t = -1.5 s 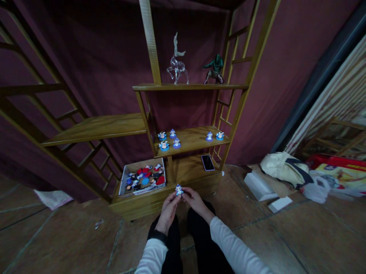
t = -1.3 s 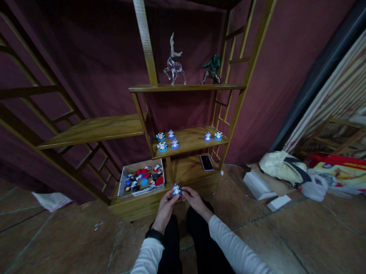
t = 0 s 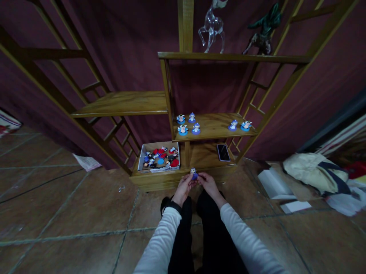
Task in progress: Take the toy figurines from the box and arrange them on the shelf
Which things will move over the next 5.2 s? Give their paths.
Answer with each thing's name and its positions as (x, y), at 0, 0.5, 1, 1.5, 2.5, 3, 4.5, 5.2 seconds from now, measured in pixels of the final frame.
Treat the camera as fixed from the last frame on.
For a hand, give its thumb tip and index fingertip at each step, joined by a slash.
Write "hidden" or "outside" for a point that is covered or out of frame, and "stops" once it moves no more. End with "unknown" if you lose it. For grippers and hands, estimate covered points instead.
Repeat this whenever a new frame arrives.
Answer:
left hand: (193, 175)/(195, 176) (196, 180)/(194, 174) (194, 179)/(193, 176) (192, 178)/(188, 174) (196, 181)/(195, 175) stops

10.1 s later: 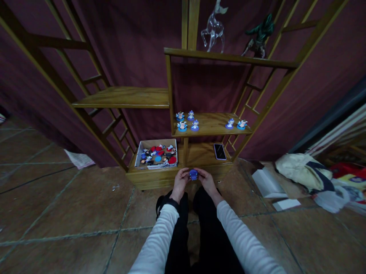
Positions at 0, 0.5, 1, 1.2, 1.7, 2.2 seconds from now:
left hand: (191, 175)/(189, 170) (193, 176)/(193, 172) (192, 175)/(191, 171) (192, 175)/(192, 171) (196, 178)/(195, 171) (201, 179)/(202, 174)

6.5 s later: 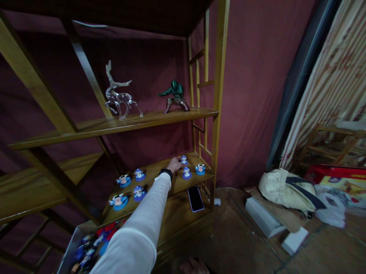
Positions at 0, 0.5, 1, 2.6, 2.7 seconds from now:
purple and white toy figurine: (184, 159) (183, 160) (184, 160) (175, 168) (175, 168)
left hand: (187, 168)/(185, 162) (187, 168)/(185, 162) (186, 168)/(185, 163) outside outside

